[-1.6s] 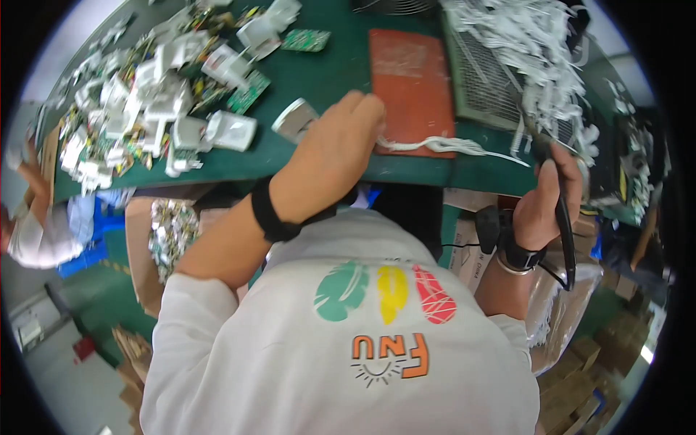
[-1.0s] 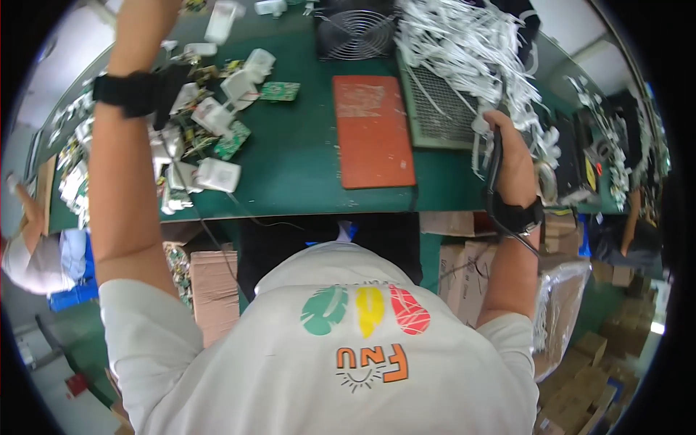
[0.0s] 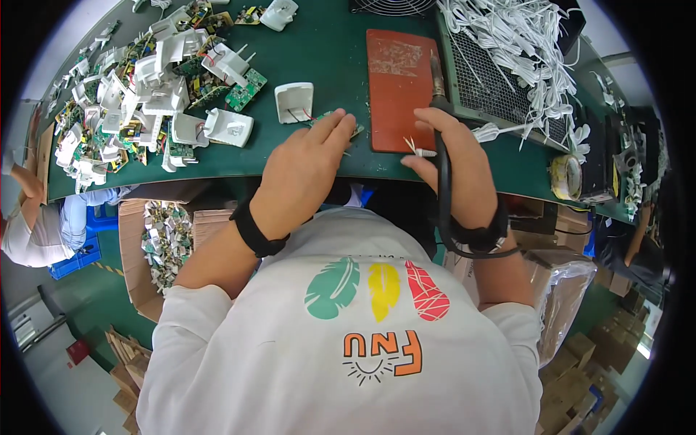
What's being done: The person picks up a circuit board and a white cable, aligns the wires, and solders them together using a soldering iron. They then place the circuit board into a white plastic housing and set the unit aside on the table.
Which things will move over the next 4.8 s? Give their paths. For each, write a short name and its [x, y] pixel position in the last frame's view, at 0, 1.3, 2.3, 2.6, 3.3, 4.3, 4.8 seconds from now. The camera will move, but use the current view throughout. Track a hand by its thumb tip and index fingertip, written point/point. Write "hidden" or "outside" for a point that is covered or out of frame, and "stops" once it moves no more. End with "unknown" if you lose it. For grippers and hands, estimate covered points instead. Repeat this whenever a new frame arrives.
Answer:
black soldering iron: [443, 125] [463, 112] [444, 124] [456, 121] [473, 121] [459, 114] [409, 131]
circuit board with white plug housing: [332, 122] [390, 106] [336, 100] [352, 111] [392, 116] [386, 106] [348, 122]
bundled white cable: [486, 133] [418, 114] [484, 121] [493, 117] [420, 113] [491, 124] [464, 130]
left hand: [331, 149]/[350, 118] [391, 109]/[394, 91] [370, 138]/[390, 116] [335, 128]/[351, 109] [381, 121]/[383, 111] [366, 136]/[382, 110] [341, 152]/[342, 143]
right hand: [416, 159]/[422, 114] [416, 122]/[448, 74] [404, 129]/[431, 90] [412, 127]/[441, 85] [425, 121]/[463, 83] [413, 115]/[445, 80] [381, 146]/[393, 104]

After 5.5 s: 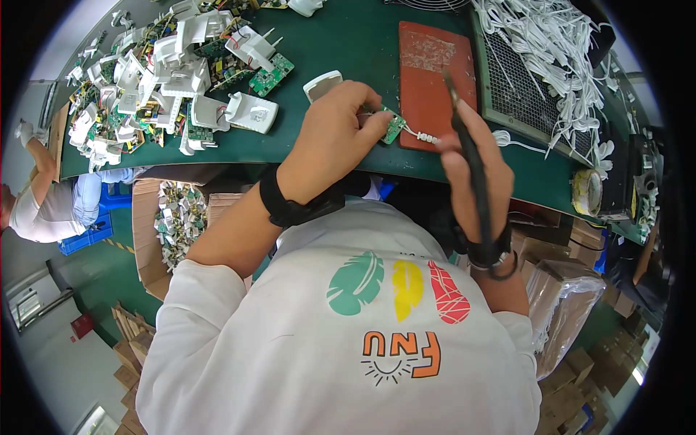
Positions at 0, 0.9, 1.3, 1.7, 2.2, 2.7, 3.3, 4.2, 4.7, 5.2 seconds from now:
black soldering iron: [467, 141] [482, 175] [473, 176] [556, 180] [580, 165] [582, 145] [461, 108] [502, 119] [507, 115] [508, 118]
circuit board with white plug housing: [389, 124] [393, 126] [395, 124] [401, 128] [314, 24] hidden hidden hidden hidden hidden
bundled white cable: [500, 138] [487, 138] [487, 138] [493, 143] [415, 14] hidden hidden hidden hidden hidden
circuit board with white plug housing: hidden hidden hidden hidden hidden [325, 20] [367, 76] [417, 80] [421, 102] [425, 105]
bundled white cable: hidden hidden hidden hidden hidden [563, 131] [503, 109] [458, 113] [457, 106] [460, 105]
left hand: [379, 118]/[375, 113] [381, 113]/[376, 110] [392, 118]/[387, 114] [397, 117]/[396, 113] outside [332, 6]/[322, 3] [289, 148]/[297, 133] [394, 87]/[397, 73] [408, 124]/[405, 96] [411, 126]/[409, 100]
right hand: [432, 156]/[451, 116] [467, 171]/[463, 151] [463, 168]/[456, 149] [547, 167]/[549, 145] [574, 154]/[591, 136] [558, 144]/[578, 119] [430, 122]/[452, 76] [462, 120]/[491, 82] [465, 116]/[501, 82] [468, 114]/[504, 82]

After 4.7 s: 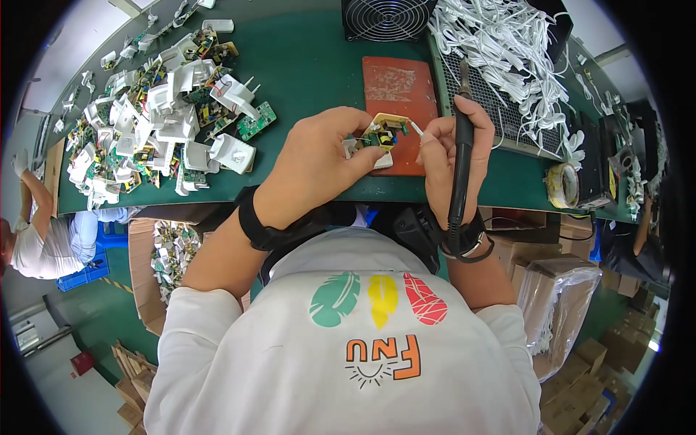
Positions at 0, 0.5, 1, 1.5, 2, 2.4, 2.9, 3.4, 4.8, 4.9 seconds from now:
black soldering iron: [464, 130] [466, 133] [461, 130] [450, 133] [443, 132] [402, 155] [397, 156] [446, 196] [552, 173] [578, 163]
circuit board with white plug housing: [385, 132] [388, 134] [389, 133] [377, 124] [379, 123] [352, 154] [363, 162] [363, 162] [322, 133] [337, 149]
bundled white cable: [419, 130] [421, 129] [418, 125] [424, 133] [419, 139] [449, 180] [451, 180] [432, 169] [450, 183] [449, 182]
left hand: [375, 154]/[370, 128] [377, 155]/[374, 132] [376, 152]/[374, 129] [372, 148]/[369, 125] [358, 152]/[369, 130] [331, 178]/[342, 163] [362, 160]/[355, 151] [352, 156]/[350, 152] [379, 162]/[374, 154] [393, 175]/[388, 167]
right hand: [426, 138]/[456, 101] [429, 136]/[459, 101] [423, 133]/[454, 98] [412, 134]/[436, 102] [403, 139]/[426, 104] [369, 180]/[385, 135] [370, 181]/[382, 134] [430, 193]/[429, 175] [551, 169]/[553, 152] [585, 166]/[584, 150]

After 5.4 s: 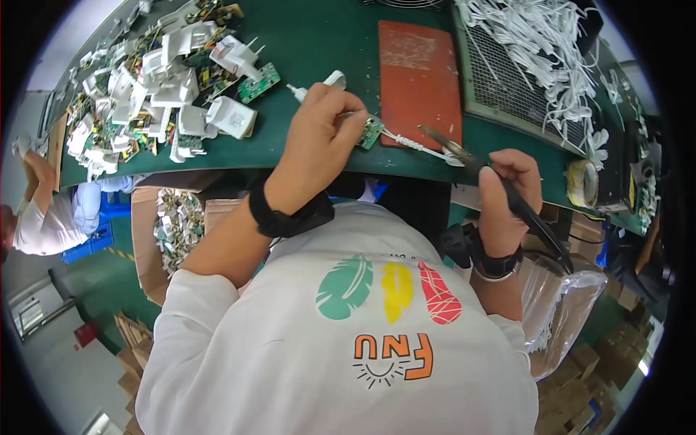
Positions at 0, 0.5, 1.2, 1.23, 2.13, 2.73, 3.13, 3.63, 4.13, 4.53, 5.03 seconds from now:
black soldering iron: [495, 181] [464, 174] [572, 158] [581, 162] [600, 225] [536, 98] [562, 147] [591, 196] [587, 139] [487, 106] [474, 115]
circuit board with white plug housing: [370, 132] [374, 132] [368, 134] [368, 134] [344, 121] outside hidden hidden hidden hidden hidden
bundled white cable: [448, 157] [448, 157] [448, 157] [448, 157] [465, 163] outside hidden hidden hidden hidden hidden
circuit board with white plug housing: [231, 116] [231, 116] [231, 116] [231, 116] [231, 116] [231, 116] [231, 116] [254, 117] [306, 72] [318, 64] [319, 58]
circuit board with white plug housing: [258, 83] [258, 83] [258, 83] [258, 83] [258, 83] [258, 83] [258, 83] [258, 83] [281, 47] [280, 43] [269, 55]
bundled white cable: hidden hidden hidden hidden hidden hidden hidden hidden [574, 113] [446, 98] [434, 106]
left hand: [357, 116]/[353, 112] [369, 123]/[365, 117] [371, 114]/[366, 107] [365, 115]/[360, 109] [390, 154]/[402, 145] unknown
right hand: [483, 166]/[496, 151] [442, 160]/[456, 152] [569, 156]/[582, 145] [573, 156]/[586, 142] [598, 201]/[614, 193] [536, 119]/[527, 93] [561, 136]/[561, 115] [591, 182]/[599, 165] [565, 118]/[575, 98] [450, 104]/[469, 65] [432, 113]/[452, 75]

